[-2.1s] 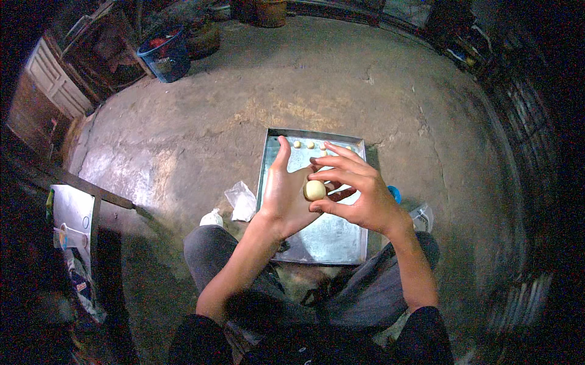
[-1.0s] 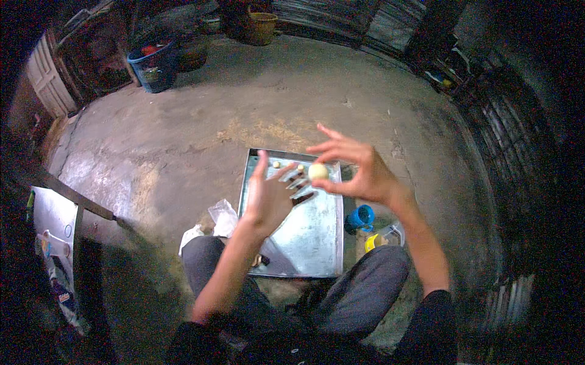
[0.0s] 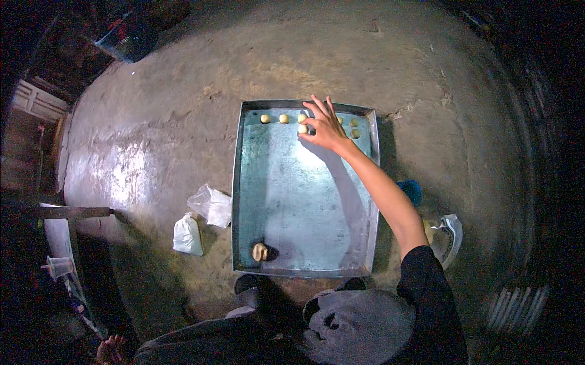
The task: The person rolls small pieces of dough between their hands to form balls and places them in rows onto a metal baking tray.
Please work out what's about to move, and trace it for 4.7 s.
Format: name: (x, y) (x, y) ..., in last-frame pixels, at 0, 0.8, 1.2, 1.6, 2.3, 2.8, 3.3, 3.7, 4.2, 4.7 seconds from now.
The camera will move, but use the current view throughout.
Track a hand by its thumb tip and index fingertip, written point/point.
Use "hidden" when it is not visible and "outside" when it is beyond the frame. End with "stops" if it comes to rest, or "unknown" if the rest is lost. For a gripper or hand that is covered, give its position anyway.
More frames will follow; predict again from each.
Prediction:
left hand: (106, 358)/(101, 339) (108, 364)/(98, 343) outside/(100, 343) outside/(101, 345) outside/(101, 348) outside/(101, 347) outside/(100, 346) outside/(108, 349) (158, 286)/(162, 275) (191, 286)/(194, 275)
right hand: (301, 136)/(306, 126) (299, 137)/(304, 127) (301, 138)/(305, 125) (302, 137)/(305, 126) (301, 136)/(305, 127) (302, 135)/(305, 125) (301, 136)/(304, 124) (311, 138)/(310, 127) (302, 152)/(305, 124) (298, 147)/(301, 121)

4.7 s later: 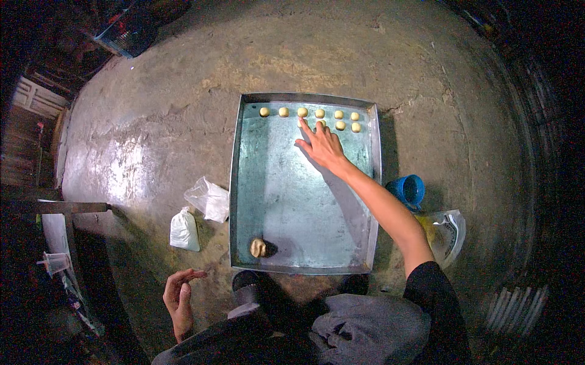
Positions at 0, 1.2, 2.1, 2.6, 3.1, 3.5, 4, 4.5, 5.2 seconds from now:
left hand: (187, 282)/(190, 271) (289, 144)/(278, 113) (291, 141)/(280, 116) (294, 138)/(288, 116) (288, 137)/(286, 116) (292, 137)/(290, 116) (290, 136)/(290, 116) (282, 182)/(288, 178) (274, 176)/(269, 159)
right hand: (297, 142)/(301, 115) (295, 147)/(312, 121) (293, 146)/(307, 122) (300, 143)/(311, 120) (296, 141)/(309, 120) (297, 141)/(309, 120) (299, 146)/(310, 124) (315, 212)/(308, 204) (338, 226)/(337, 214)

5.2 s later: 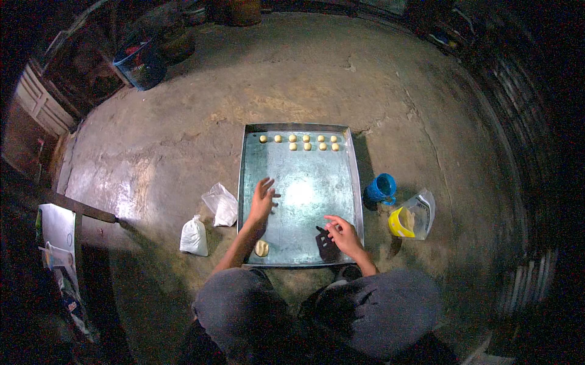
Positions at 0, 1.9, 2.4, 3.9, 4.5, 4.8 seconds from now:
larger lump of dough: (261, 248) (261, 248) (261, 248) (338, 197) (305, 220) (301, 235)
left hand: (270, 190)/(265, 178) (275, 159)/(273, 148) (250, 268)/(252, 260) (244, 245)/(245, 237) (240, 242)/(242, 229) (240, 244)/(243, 230)
right hand: (326, 226)/(324, 217) (354, 243)/(350, 240) (304, 249)/(300, 243) (327, 204)/(329, 182) (287, 177)/(288, 150) (274, 218)/(274, 196)

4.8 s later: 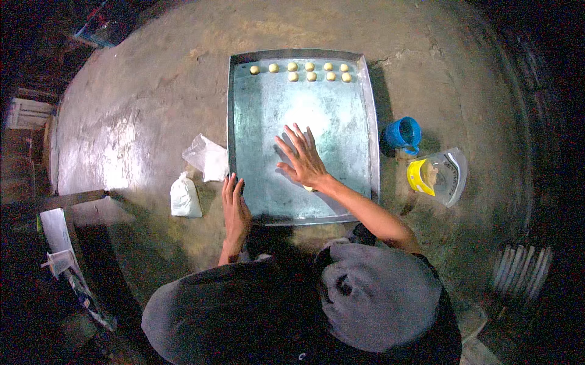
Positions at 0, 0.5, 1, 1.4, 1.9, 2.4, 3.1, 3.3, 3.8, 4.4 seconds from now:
larger lump of dough: (309, 186) (311, 186) (312, 184) (313, 180) (304, 176) (290, 173) (310, 185) (303, 187) (303, 206) (325, 173)
left hand: (239, 197)/(241, 180) (241, 195)/(242, 180) (243, 195)/(244, 180) (248, 198)/(254, 188) (303, 181)/(306, 167) (285, 163)/(288, 147) (279, 164)/(299, 157) (279, 166)/(295, 161) (243, 171)/(301, 179) (240, 170)/(276, 162)
right hand: (277, 165)/(276, 138) (279, 165)/(272, 154) (296, 165)/(292, 154) (318, 180)/(315, 167) (319, 179)/(308, 170) (309, 200)/(305, 173) (292, 202)/(296, 152) (295, 217)/(293, 153) (278, 216)/(291, 194) (302, 170)/(318, 179)

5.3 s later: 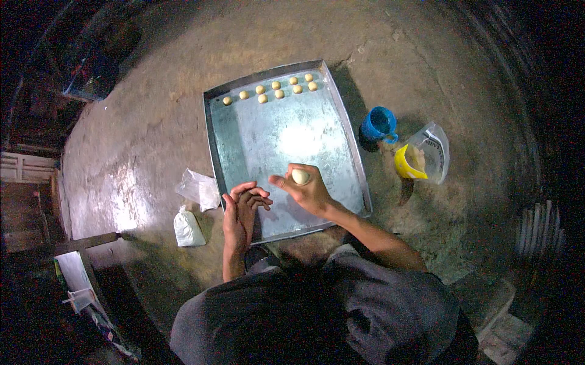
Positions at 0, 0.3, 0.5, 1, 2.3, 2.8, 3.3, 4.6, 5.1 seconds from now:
larger lump of dough: (301, 177) (309, 165) (310, 177) (306, 184) (291, 198) (263, 193) (279, 202) (293, 205) (293, 183)
left hand: (222, 195)/(253, 182) (222, 196)/(251, 183) (225, 198)/(254, 185) (267, 197)/(267, 181) (299, 208)/(291, 186) (241, 185)/(268, 173) (260, 188)/(265, 181) (272, 201)/(279, 183) (265, 199)/(276, 179)
right hand: (272, 179)/(292, 189) (277, 164)/(291, 170) (287, 166)/(295, 183) (273, 177)/(287, 178) (275, 212)/(265, 180) (297, 205)/(306, 174) (257, 217)/(256, 179) (274, 229)/(250, 206) (263, 178)/(263, 189)

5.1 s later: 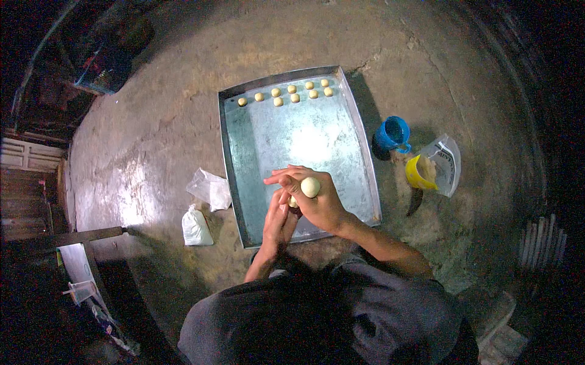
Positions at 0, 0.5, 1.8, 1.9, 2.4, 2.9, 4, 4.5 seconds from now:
larger lump of dough: (309, 188) (308, 218) (314, 192) (312, 192) (314, 210) (302, 216) (300, 202) (298, 220)
left hand: (280, 202)/(292, 183) (286, 209)/(297, 199) (286, 208)/(297, 185) (287, 208)/(297, 188) (289, 209)/(303, 200) (300, 222)/(308, 222) (293, 222)/(292, 197) (286, 217)/(297, 213)
right hand: (280, 182)/(279, 192) (281, 231)/(265, 214) (282, 193)/(282, 201) (281, 200)/(283, 202) (291, 214)/(288, 222) (281, 246)/(265, 230) (281, 218)/(262, 213) (288, 245)/(257, 241)

